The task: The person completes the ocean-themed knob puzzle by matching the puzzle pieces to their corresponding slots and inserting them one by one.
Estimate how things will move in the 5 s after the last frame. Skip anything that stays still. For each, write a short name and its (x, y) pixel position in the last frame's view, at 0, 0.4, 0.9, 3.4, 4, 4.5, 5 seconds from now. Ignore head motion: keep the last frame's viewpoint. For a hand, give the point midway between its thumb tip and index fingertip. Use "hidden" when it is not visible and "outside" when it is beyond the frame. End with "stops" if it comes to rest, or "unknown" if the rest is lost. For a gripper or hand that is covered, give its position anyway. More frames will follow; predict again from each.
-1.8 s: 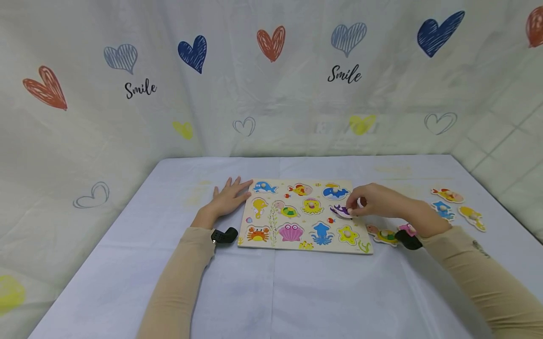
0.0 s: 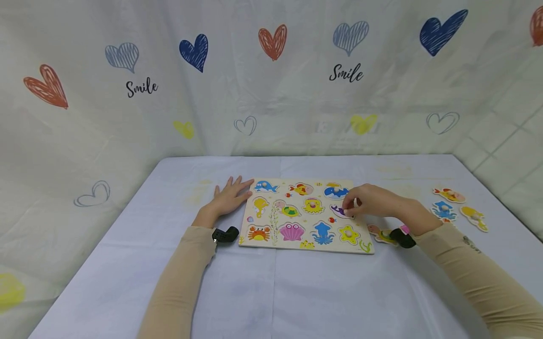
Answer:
yellow and red fish puzzle piece: (450, 195) (450, 195) (450, 195) hidden hidden (413, 181) (385, 178)
right hand: (352, 216) (352, 215) (369, 196) unknown

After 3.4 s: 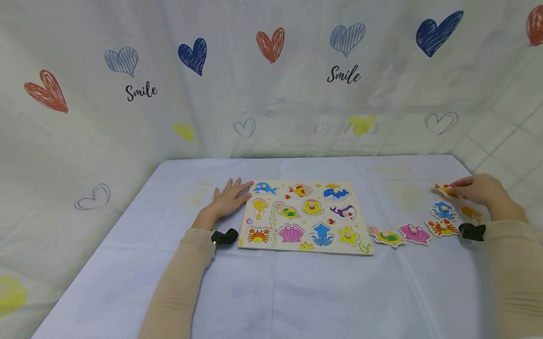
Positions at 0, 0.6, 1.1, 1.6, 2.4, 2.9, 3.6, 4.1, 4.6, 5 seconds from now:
yellow and red fish puzzle piece: hidden hidden (412, 181) (384, 178) (344, 178) (323, 182) (301, 191) stops

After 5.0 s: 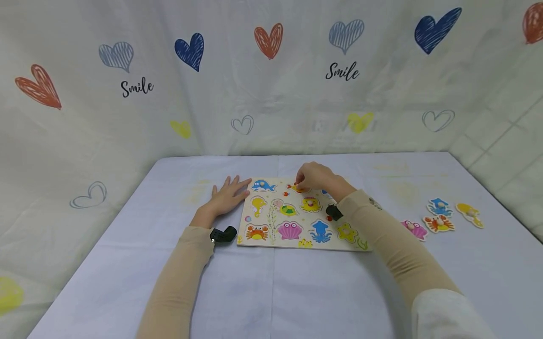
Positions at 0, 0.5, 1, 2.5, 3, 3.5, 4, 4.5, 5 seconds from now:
green and yellow turtle puzzle piece: (385, 234) (385, 234) (385, 234) (385, 234) (386, 233) (389, 224) (365, 211) (330, 202) (302, 198)
right hand: (305, 188) (306, 181) (324, 190) (389, 234) (391, 235) (397, 225) (374, 213) (337, 204) (306, 200)

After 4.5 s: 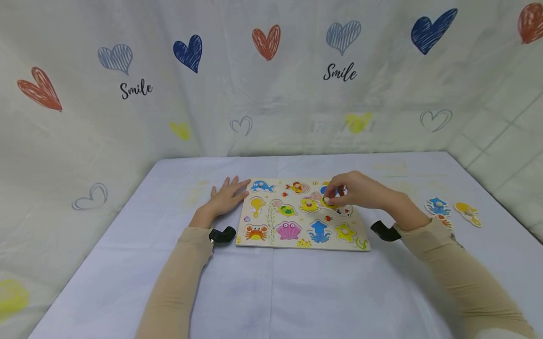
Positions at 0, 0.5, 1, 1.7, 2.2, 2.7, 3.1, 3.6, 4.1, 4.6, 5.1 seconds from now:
green and yellow turtle puzzle piece: (327, 202) (300, 198) (287, 202) (285, 209) stops
right hand: (335, 204) (304, 200) (291, 202) (290, 209) (289, 209) (294, 205) (315, 200) (345, 199) (383, 207) (410, 222) (418, 228)

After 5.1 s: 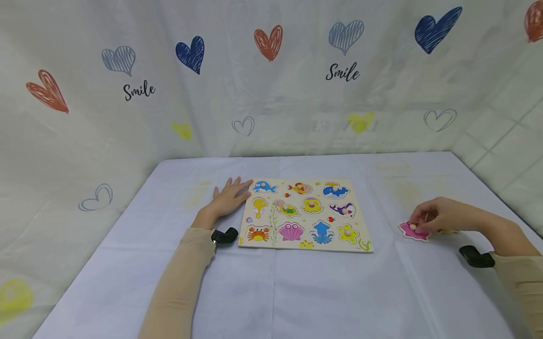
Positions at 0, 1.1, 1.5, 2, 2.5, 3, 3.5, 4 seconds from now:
pink shell puzzle piece: (414, 231) (398, 221) (380, 220) (357, 219) (335, 222) (317, 225) (299, 233) (293, 233)
right hand: (423, 229) (404, 221) (387, 221) (363, 222) (341, 224) (324, 226) (306, 234) (299, 235)

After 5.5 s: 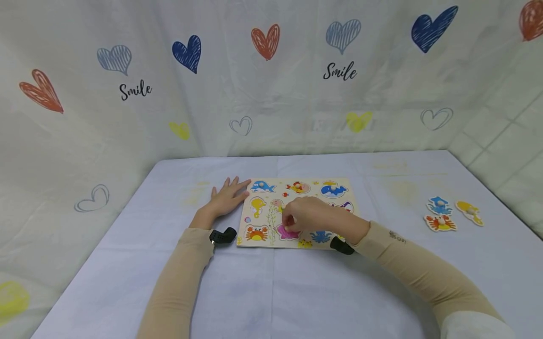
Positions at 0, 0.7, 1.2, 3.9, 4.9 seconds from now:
blue squid puzzle piece: (439, 205) (439, 205) (439, 205) hidden (371, 202)
right hand: (293, 232) (297, 224) (329, 210) unknown

